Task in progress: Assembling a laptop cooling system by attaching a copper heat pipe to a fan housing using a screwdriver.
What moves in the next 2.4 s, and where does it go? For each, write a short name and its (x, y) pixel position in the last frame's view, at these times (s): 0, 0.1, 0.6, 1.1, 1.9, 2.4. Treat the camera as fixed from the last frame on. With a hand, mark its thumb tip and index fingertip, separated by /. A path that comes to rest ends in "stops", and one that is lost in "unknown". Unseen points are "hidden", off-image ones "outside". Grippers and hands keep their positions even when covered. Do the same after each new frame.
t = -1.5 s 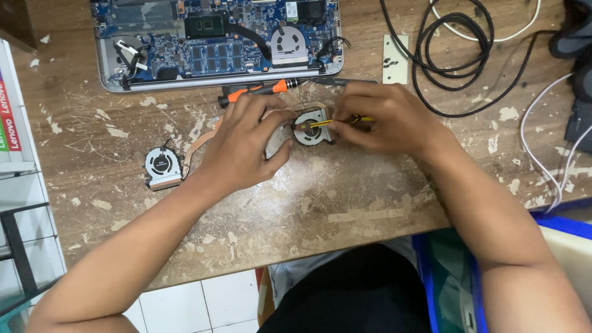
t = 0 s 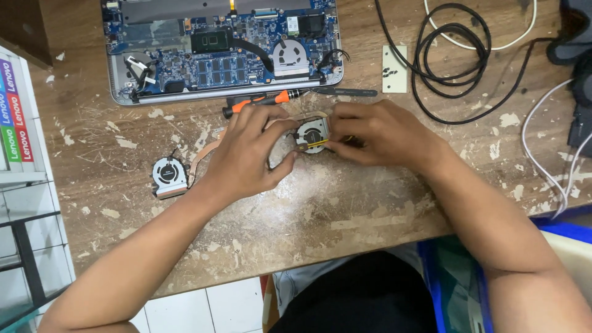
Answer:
small yellow-handled brush: (326, 142) (335, 145) (341, 127) (331, 128) (344, 137) (341, 112)
right hand: (330, 147)/(338, 149) (337, 149)/(346, 149) (348, 131)/(356, 131) (336, 133)/(343, 135) (347, 145)/(358, 142) (346, 117)/(361, 118)

